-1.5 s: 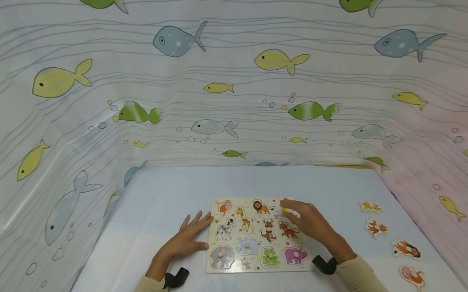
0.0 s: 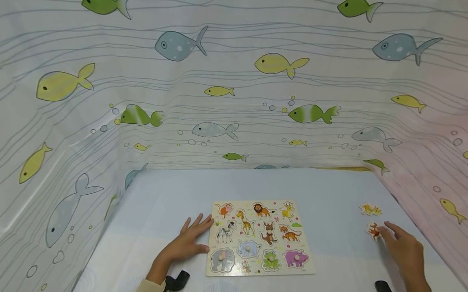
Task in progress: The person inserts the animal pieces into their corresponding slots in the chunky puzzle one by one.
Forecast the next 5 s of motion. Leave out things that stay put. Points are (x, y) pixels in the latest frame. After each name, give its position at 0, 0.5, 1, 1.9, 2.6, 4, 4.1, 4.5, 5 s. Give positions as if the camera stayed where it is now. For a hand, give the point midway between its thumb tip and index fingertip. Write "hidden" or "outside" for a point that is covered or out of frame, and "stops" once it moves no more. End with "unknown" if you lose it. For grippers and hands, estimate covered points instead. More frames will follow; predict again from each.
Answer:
orange tiger puzzle piece: (375, 231) (375, 230) (375, 228) (302, 229) (290, 232) stops
right hand: (383, 228) (375, 231) (376, 227) (299, 229) (285, 233) (325, 218) (334, 218) (405, 239) (416, 251)

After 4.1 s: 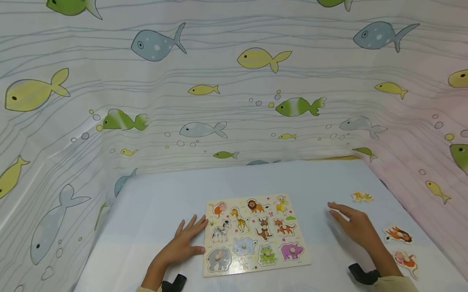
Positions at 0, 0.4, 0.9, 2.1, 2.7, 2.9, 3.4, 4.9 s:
lion puzzle piece: (399, 234) (399, 234) (396, 235) (376, 219) (340, 205) (331, 202) (307, 199) (255, 205)
right hand: (326, 210) (394, 224) (405, 236) (378, 214) (338, 201) (329, 199) (304, 196) (250, 206)

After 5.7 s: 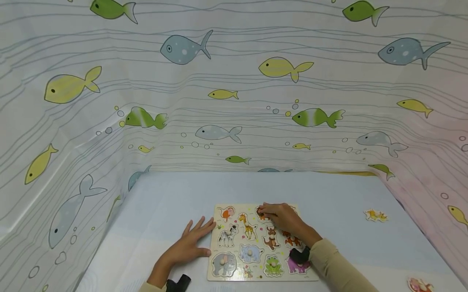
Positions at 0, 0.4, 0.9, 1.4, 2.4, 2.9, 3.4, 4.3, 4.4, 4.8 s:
yellow animal puzzle piece: (376, 216) (376, 216) (376, 216) (376, 216) (374, 215) (374, 215) (373, 215) (310, 213) (306, 213) (296, 216)
right hand: (258, 215) (257, 215) (276, 194) (334, 197) (377, 213) (379, 215) (378, 214) (306, 210) (302, 210) (290, 214)

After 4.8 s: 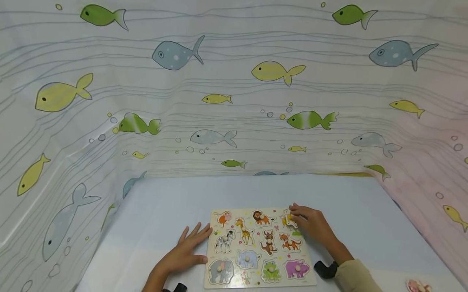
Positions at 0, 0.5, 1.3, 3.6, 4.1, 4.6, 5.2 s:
pink-orange monkey puzzle piece: (419, 286) (419, 286) (419, 286) hidden hidden (395, 265) (346, 230)

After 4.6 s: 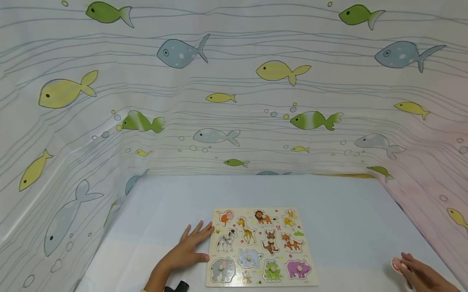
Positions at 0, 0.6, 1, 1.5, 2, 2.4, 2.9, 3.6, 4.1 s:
pink-orange monkey puzzle piece: (399, 266) (351, 230) (324, 224) (296, 219) (269, 216) (254, 213) (233, 213) (224, 217) (223, 218)
right hand: (398, 261) (349, 231) (322, 224) (289, 222) (264, 218) (250, 215) (231, 213) (220, 216) (218, 218)

